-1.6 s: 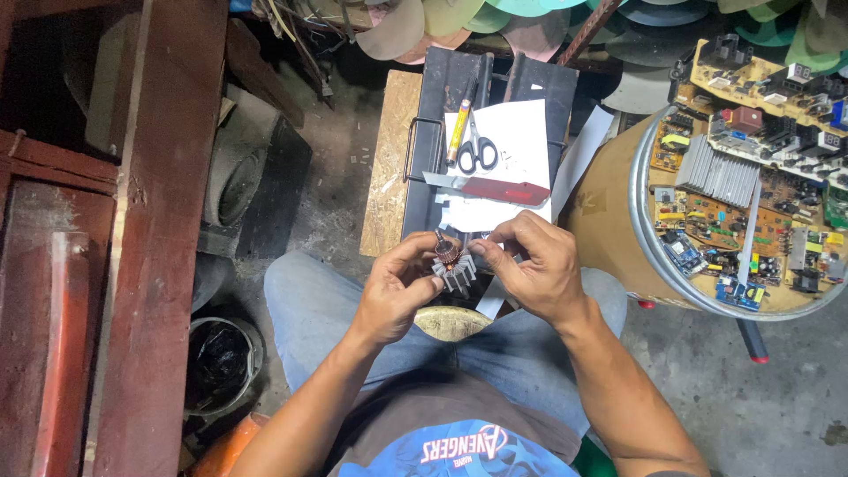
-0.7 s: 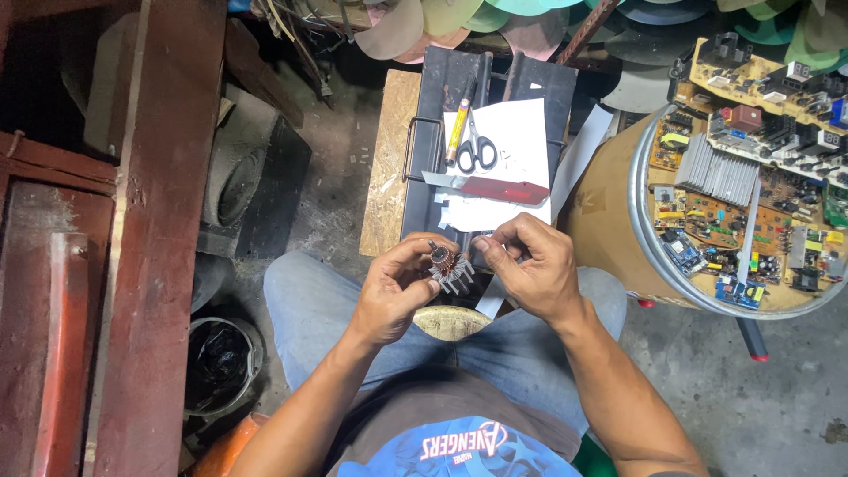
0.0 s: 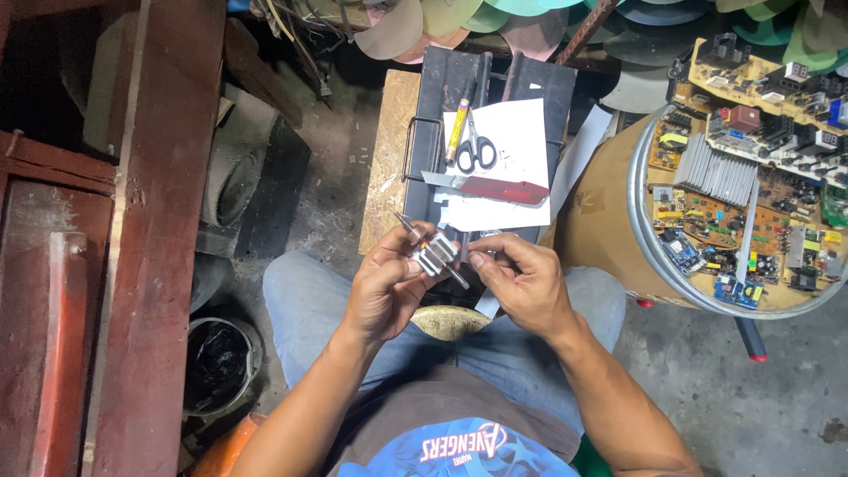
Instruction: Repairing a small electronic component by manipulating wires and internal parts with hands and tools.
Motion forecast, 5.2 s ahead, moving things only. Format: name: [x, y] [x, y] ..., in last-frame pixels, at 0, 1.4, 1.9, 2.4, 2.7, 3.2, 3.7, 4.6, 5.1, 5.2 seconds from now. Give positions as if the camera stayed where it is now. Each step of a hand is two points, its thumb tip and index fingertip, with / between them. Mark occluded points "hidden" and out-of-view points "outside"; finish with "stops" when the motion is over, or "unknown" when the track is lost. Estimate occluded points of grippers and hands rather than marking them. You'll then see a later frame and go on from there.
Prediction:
small metal motor armature with copper wire: [436, 254] [437, 254] [440, 254] [452, 263] [452, 264] [453, 266] [446, 267] [429, 237] [433, 248] [435, 250]
left hand: [420, 271]/[428, 229] [437, 247]/[431, 237] [441, 250]/[432, 240] [450, 279]/[448, 243] [445, 282]/[450, 243] [446, 288]/[456, 251] [441, 285]/[449, 247] [411, 248]/[423, 216] [429, 244]/[424, 236] [432, 246]/[427, 239]
right hand: [475, 260]/[468, 255] [467, 258]/[458, 253] [465, 250]/[461, 247] [471, 236]/[478, 236] [480, 233]/[503, 241] [482, 236]/[504, 247] [480, 243]/[500, 255] [470, 262]/[485, 279] [464, 264]/[474, 265] [463, 260]/[472, 262]

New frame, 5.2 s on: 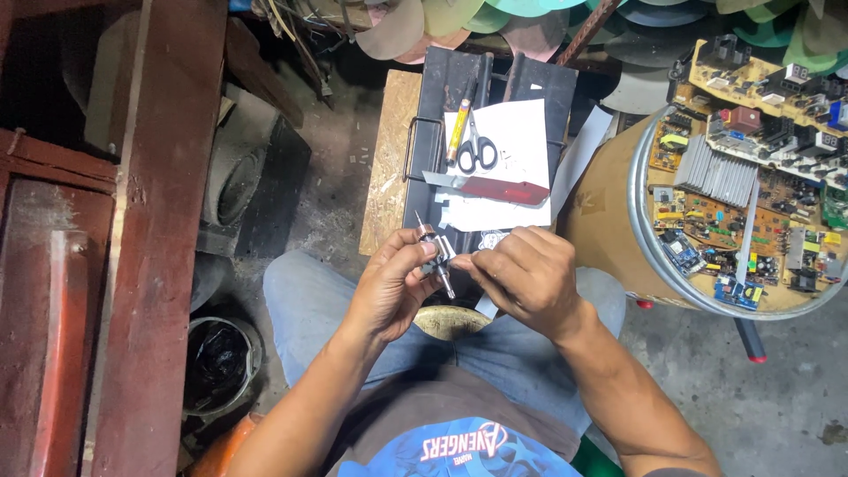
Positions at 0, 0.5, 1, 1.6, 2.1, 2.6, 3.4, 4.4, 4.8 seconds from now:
small metal motor armature with copper wire: [436, 249] [440, 256] [445, 259] [449, 260] [450, 264] [436, 254] [427, 241] [436, 249] [441, 257]
left hand: [433, 245]/[429, 238] [441, 248]/[434, 242] [448, 255]/[437, 245] [445, 279]/[448, 242] [440, 283]/[451, 249] [419, 268]/[429, 231] [409, 252]/[426, 221] [435, 242]/[431, 236] [439, 248]/[434, 243]
right hand: [465, 259]/[474, 261] [464, 247]/[477, 250] [465, 242]/[477, 245] [472, 232]/[495, 241] [474, 231]/[497, 244] [476, 246]/[496, 265] [469, 263]/[488, 282] [464, 253]/[480, 261] [464, 245]/[481, 254]

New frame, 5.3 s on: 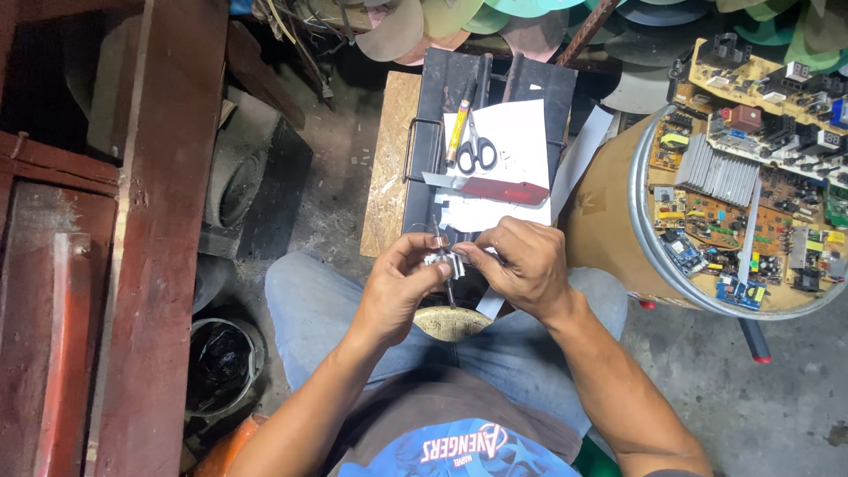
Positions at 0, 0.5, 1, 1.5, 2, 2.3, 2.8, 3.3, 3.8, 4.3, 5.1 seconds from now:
small metal motor armature with copper wire: [445, 264] [450, 265] [448, 265] [447, 265] [433, 256] [425, 246] [425, 242] [430, 241] [440, 255] [440, 256] [446, 263]
left hand: [450, 268]/[441, 245] [444, 283]/[454, 247] [440, 283]/[450, 248] [441, 286]/[451, 250] [417, 269]/[427, 232] [408, 262]/[423, 225] [407, 258]/[425, 221] [413, 245]/[423, 220] [439, 250]/[435, 242] [440, 249]/[433, 242] [452, 267]/[443, 246]
right hand: [463, 241]/[480, 249] [472, 234]/[491, 247] [473, 234]/[493, 247] [478, 233]/[497, 245] [479, 250]/[476, 248] [471, 262]/[461, 256] [472, 267]/[465, 268] [473, 284]/[464, 282] [466, 256]/[462, 253] [468, 249]/[466, 247] [462, 240]/[464, 239]

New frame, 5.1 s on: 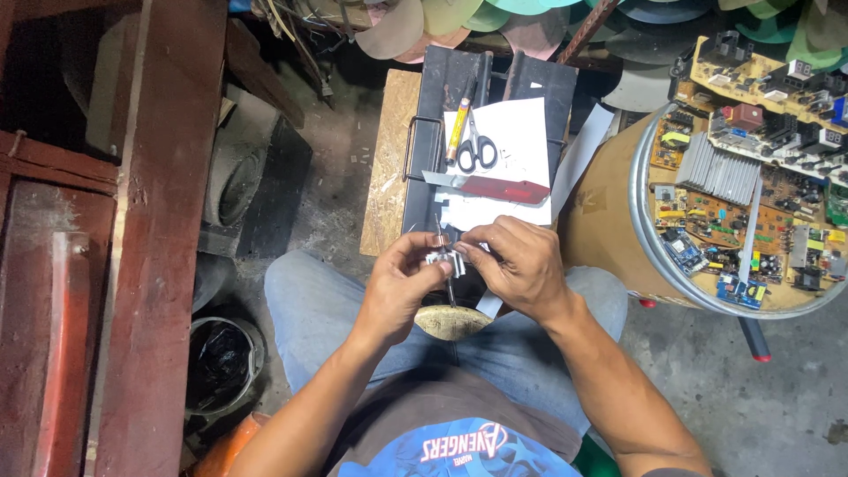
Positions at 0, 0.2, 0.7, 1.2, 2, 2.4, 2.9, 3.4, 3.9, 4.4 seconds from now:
small metal motor armature with copper wire: [447, 262] [447, 259] [450, 265] [447, 265] [430, 237] [437, 248] [440, 254] [447, 261] [451, 269] [449, 268]
left hand: [452, 266]/[443, 245] [446, 273]/[446, 240] [443, 282]/[453, 249] [432, 277]/[440, 238] [416, 247]/[429, 219] [434, 245]/[431, 232] [440, 248]/[434, 239] [450, 270]/[446, 241] [439, 286]/[451, 245] [436, 285]/[450, 248]
right hand: [463, 240]/[464, 239] [464, 234]/[479, 238] [474, 236]/[499, 246] [476, 245]/[495, 257] [463, 271]/[480, 284] [464, 262]/[472, 267] [463, 244]/[470, 246] [462, 239]/[474, 242] [475, 251]/[489, 258] [479, 242]/[501, 254]

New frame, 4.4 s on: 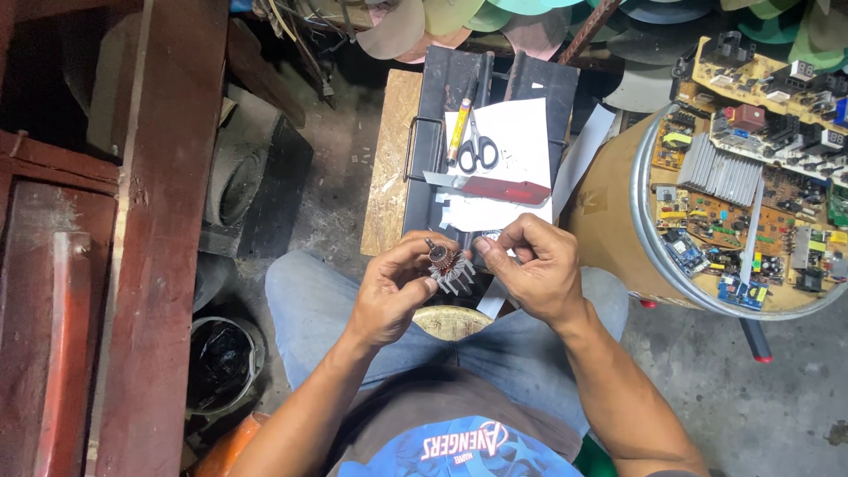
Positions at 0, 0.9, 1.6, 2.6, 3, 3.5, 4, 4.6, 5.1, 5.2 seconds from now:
small metal motor armature with copper wire: [450, 268] [448, 273] [425, 246] [437, 250] [441, 257] [443, 259] stops
left hand: [437, 284]/[451, 248] [439, 294]/[458, 253] [407, 262]/[426, 222] [430, 246]/[431, 237] [437, 248]/[433, 241] [440, 250]/[436, 244] [438, 249]/[434, 247] [440, 252]/[437, 252] [452, 269]/[441, 249] [454, 274]/[443, 249]
right hand: [481, 242]/[503, 254] [486, 241]/[505, 255] [470, 269]/[489, 286] [463, 258]/[470, 261] [462, 251]/[468, 250] [462, 250]/[472, 251] [462, 245]/[471, 247] stops

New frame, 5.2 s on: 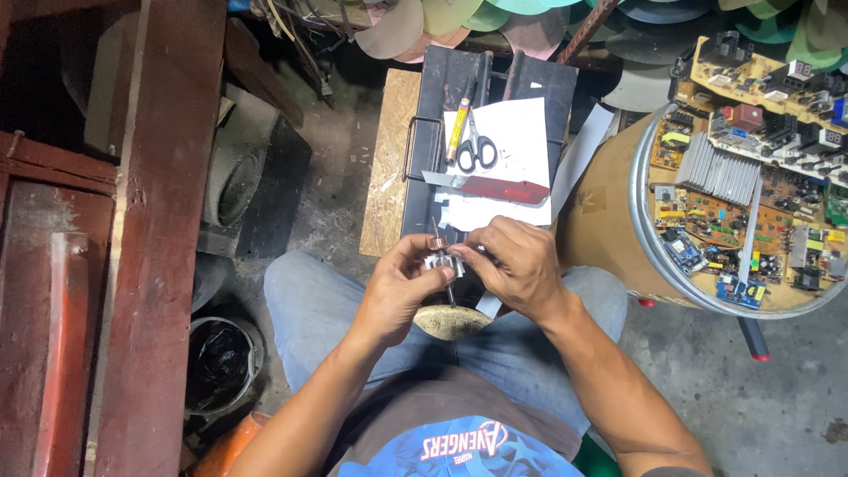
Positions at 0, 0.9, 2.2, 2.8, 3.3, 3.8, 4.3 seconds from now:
small metal motor armature with copper wire: [444, 264] [455, 268] [432, 239] [443, 248] [446, 259] [450, 259] [455, 260]
left hand: [453, 273]/[442, 249] [448, 288]/[456, 250] [416, 255]/[434, 222] [433, 244]/[442, 239] [443, 250]/[439, 249] [453, 268]/[447, 242] [449, 283]/[454, 235]
right hand: [456, 242]/[468, 245] [476, 242]/[492, 251] [469, 274]/[471, 278] [469, 266]/[467, 262] [458, 241]/[460, 238] [460, 237]/[463, 235] [475, 245]/[497, 247]

